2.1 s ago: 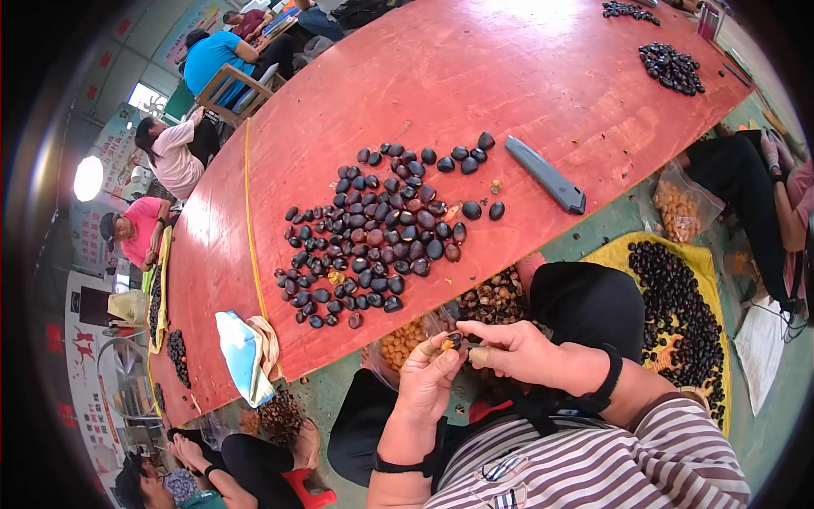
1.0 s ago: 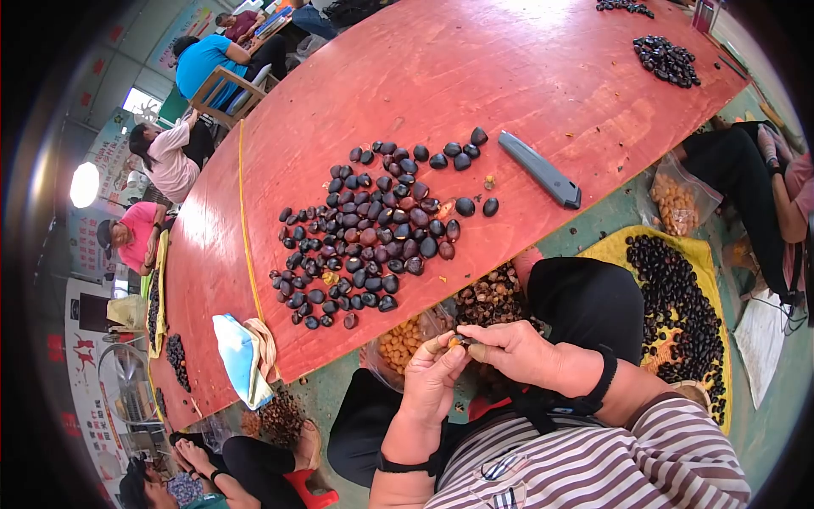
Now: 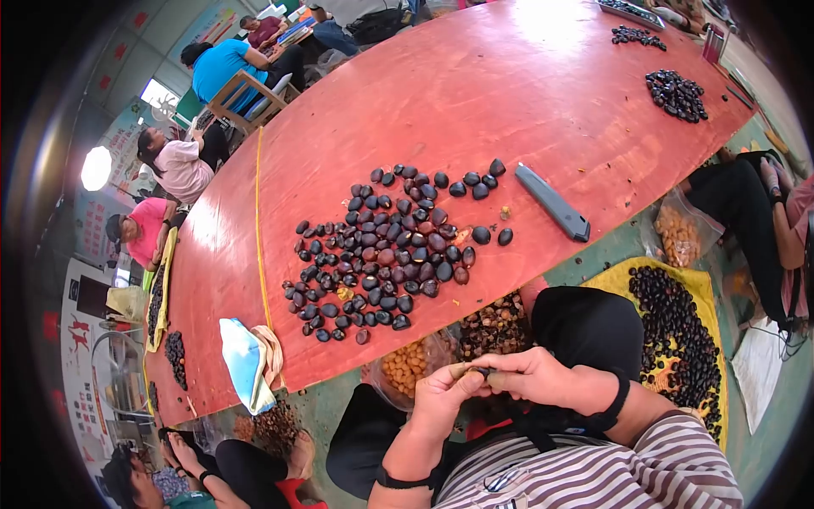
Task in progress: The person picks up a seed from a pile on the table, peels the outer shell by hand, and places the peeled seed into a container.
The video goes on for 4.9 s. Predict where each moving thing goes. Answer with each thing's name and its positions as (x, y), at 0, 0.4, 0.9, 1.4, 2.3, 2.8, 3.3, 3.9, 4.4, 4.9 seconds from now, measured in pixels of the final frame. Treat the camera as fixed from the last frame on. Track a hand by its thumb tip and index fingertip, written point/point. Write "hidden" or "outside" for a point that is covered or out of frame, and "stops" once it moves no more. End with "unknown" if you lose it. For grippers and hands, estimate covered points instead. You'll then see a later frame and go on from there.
dark seed with yellow kernel: (481, 372) (492, 402) (497, 420) (476, 378) (470, 373) (469, 368) (472, 380) (475, 399) (456, 394) (446, 386)
small wooden-handled peeling knife: hidden hidden hidden (495, 373) (486, 374) (483, 366) (485, 375) (476, 384) (469, 391) (484, 398)
left hand: (478, 377)/(482, 368) (495, 413)/(498, 404) (500, 433)/(504, 424) (480, 392)/(479, 367) (471, 381)/(469, 365) (471, 374)/(469, 358) (476, 386)/(479, 373) (484, 412)/(485, 393) (466, 407)/(465, 390) (446, 396)/(451, 378)
right hand: (491, 382)/(474, 368) (509, 404)/(490, 400) (510, 422)/(497, 420) (502, 384)/(488, 362) (489, 386)/(473, 366) (481, 373)/(468, 362) (486, 385)/(470, 374) (488, 404)/(476, 397) (465, 399)/(454, 393) (457, 387)/(447, 381)

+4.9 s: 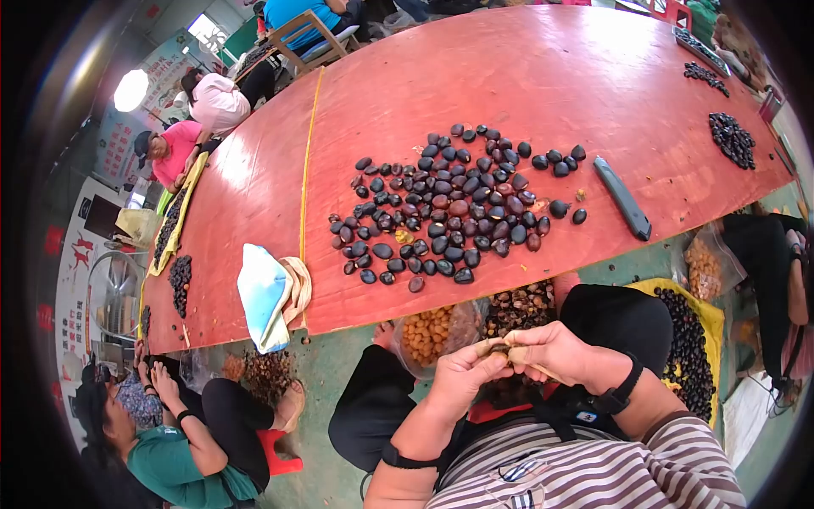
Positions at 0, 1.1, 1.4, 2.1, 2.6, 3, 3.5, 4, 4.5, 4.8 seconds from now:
dark seed with yellow kernel: hidden (440, 239) (439, 236) (509, 338) (500, 350) (505, 349) (509, 345) (517, 354) (513, 339) (517, 346)
small wooden-handled peeling knife: (537, 368) hidden hidden (528, 346) (520, 356) hidden hidden hidden (545, 358) (558, 349)
left hand: (501, 359)/(505, 342) (443, 250)/(439, 233) (437, 248)/(435, 229) (512, 356)/(507, 324) (504, 365)/(498, 333) (508, 361)/(505, 336) (512, 351)/(518, 339) (521, 361)/(526, 349) (513, 352)/(518, 333) (517, 357)/(518, 335)
right hand: (513, 351)/(501, 345) (540, 331)/(533, 317) (543, 327)/(535, 312) (532, 361)/(517, 324) (521, 368)/(507, 344) (519, 358)/(506, 343) (521, 356)/(509, 340) (529, 361)/(516, 348) (529, 345)/(516, 335) (542, 330)/(532, 314)

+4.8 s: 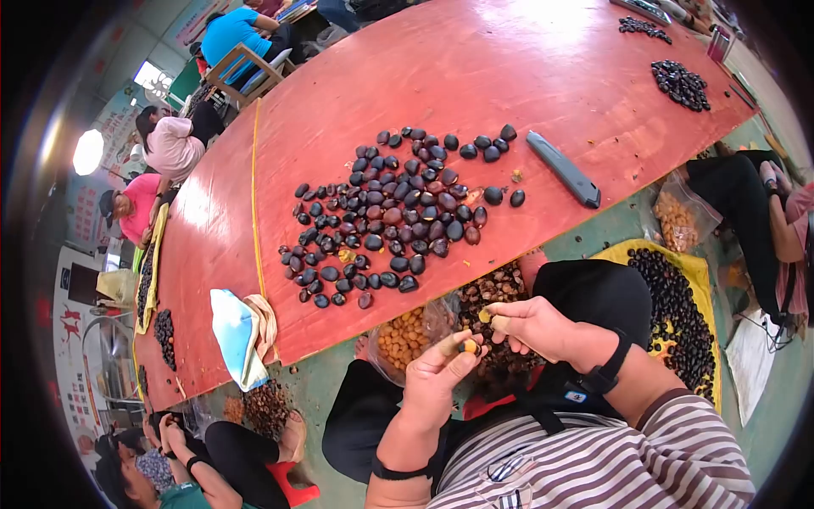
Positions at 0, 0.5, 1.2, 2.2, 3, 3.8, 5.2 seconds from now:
dark seed with yellow kernel: (469, 346) (456, 334) (464, 340) (471, 331) (492, 369) (472, 338) (464, 333)
small wooden-handled peeling knife: (519, 340) (476, 341) (483, 345) hidden hidden (517, 354) (482, 335)
left hand: (470, 358)/(469, 334) (452, 347)/(449, 329) (463, 350)/(461, 329) (472, 335)/(475, 321) (494, 386)/(497, 363) (479, 352)/(479, 332) (467, 344)/(460, 327)
right hand: (497, 323)/(486, 308) (477, 357)/(466, 325) (481, 357)/(467, 328) (484, 335)/(475, 318) (511, 368)/(492, 358) (489, 337)/(472, 328) (478, 343)/(464, 325)

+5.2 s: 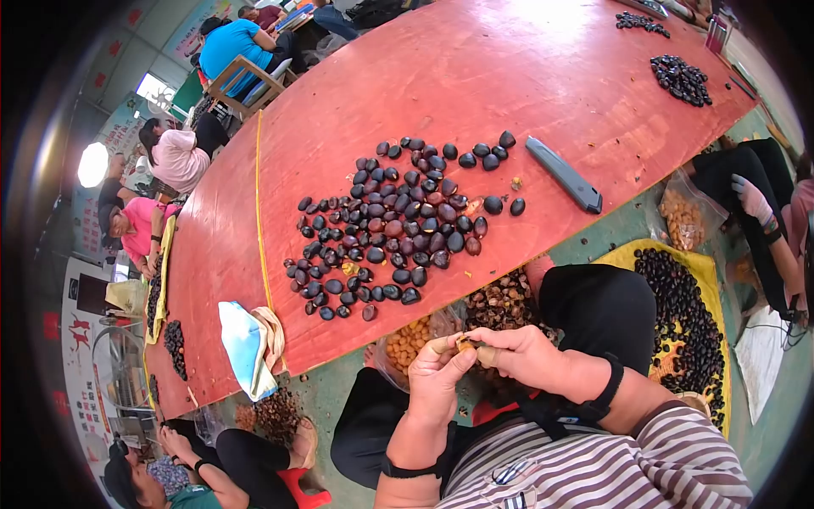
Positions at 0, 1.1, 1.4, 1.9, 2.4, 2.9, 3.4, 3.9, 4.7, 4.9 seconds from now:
dark seed with yellow kernel: (466, 345) (489, 365) (492, 363) (455, 338) (461, 341) (479, 346) hidden hidden hidden hidden
dark glossy seed: hidden hidden hidden (394, 228) (394, 228) (394, 228) (394, 228) (402, 219) (433, 278) (464, 323)
small wooden-handled peeling knife: (483, 346) (506, 362) (542, 365) (513, 355) (483, 345) (493, 331) (502, 319) (510, 308) (496, 310) (489, 321)
left hand: (469, 356)/(461, 338) (491, 376)/(494, 368) (496, 379)/(502, 365) (450, 346)/(454, 326) (455, 346)/(462, 332) (484, 359)/(475, 332) (409, 341)/(403, 325) (409, 235)/(402, 218) (440, 291)/(431, 269) (468, 339)/(462, 313)
right hand: (480, 355)/(466, 336) (503, 371)/(482, 362) (508, 362)/(488, 354) (497, 344)/(488, 313) (481, 357)/(467, 329) (492, 340)/(481, 326) (513, 317)/(509, 298) (512, 320)/(506, 303) (503, 323)/(487, 301) (498, 343)/(477, 308)

